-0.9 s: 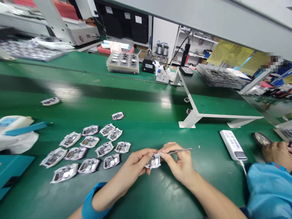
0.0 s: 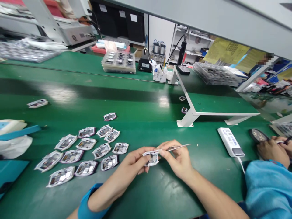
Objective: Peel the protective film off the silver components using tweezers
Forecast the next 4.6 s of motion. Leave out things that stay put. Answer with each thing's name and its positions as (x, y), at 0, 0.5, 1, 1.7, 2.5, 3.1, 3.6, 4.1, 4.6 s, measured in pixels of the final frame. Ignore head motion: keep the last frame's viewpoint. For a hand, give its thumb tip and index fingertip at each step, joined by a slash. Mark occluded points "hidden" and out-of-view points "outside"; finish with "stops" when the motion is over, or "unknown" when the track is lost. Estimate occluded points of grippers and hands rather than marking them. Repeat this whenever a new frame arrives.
metal tweezers: (176, 148) (175, 150) (177, 151) (177, 155) (178, 157) (182, 152) (176, 166) (174, 167) (172, 166)
silver component with white film: (151, 158) (153, 159) (153, 159) (152, 158) (150, 157) (148, 151) (139, 115) (133, 108) (133, 108)
silver component with purple rim: (184, 110) (184, 110) (184, 110) (184, 110) (184, 110) (184, 110) (184, 110) (187, 107) (198, 113)
left hand: (155, 156)/(158, 153) (155, 156)/(159, 153) (154, 156)/(159, 153) (154, 153)/(158, 151) (155, 155)/(159, 151) (158, 157)/(155, 149) (145, 116)/(145, 113) (171, 111)/(170, 106) (171, 120)/(167, 111)
right hand: (160, 152)/(161, 152) (159, 154)/(160, 154) (159, 153)/(160, 153) (160, 155)/(160, 155) (159, 157)/(159, 157) (164, 151)/(166, 151) (161, 167)/(161, 164) (164, 170)/(165, 164) (162, 167)/(164, 165)

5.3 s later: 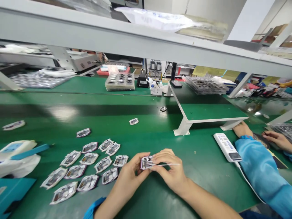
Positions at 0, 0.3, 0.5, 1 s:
metal tweezers: (165, 164) (166, 168) (164, 170) (170, 157)
silver component with purple rim: (147, 162) (142, 162) (140, 162) (144, 158)
left hand: (151, 168)/(150, 156) (148, 169)/(150, 159) (148, 169)/(148, 159) (147, 159)/(149, 156)
right hand: (151, 166)/(153, 166) (150, 168)/(150, 169) (150, 169)/(149, 171) (156, 159)/(156, 159)

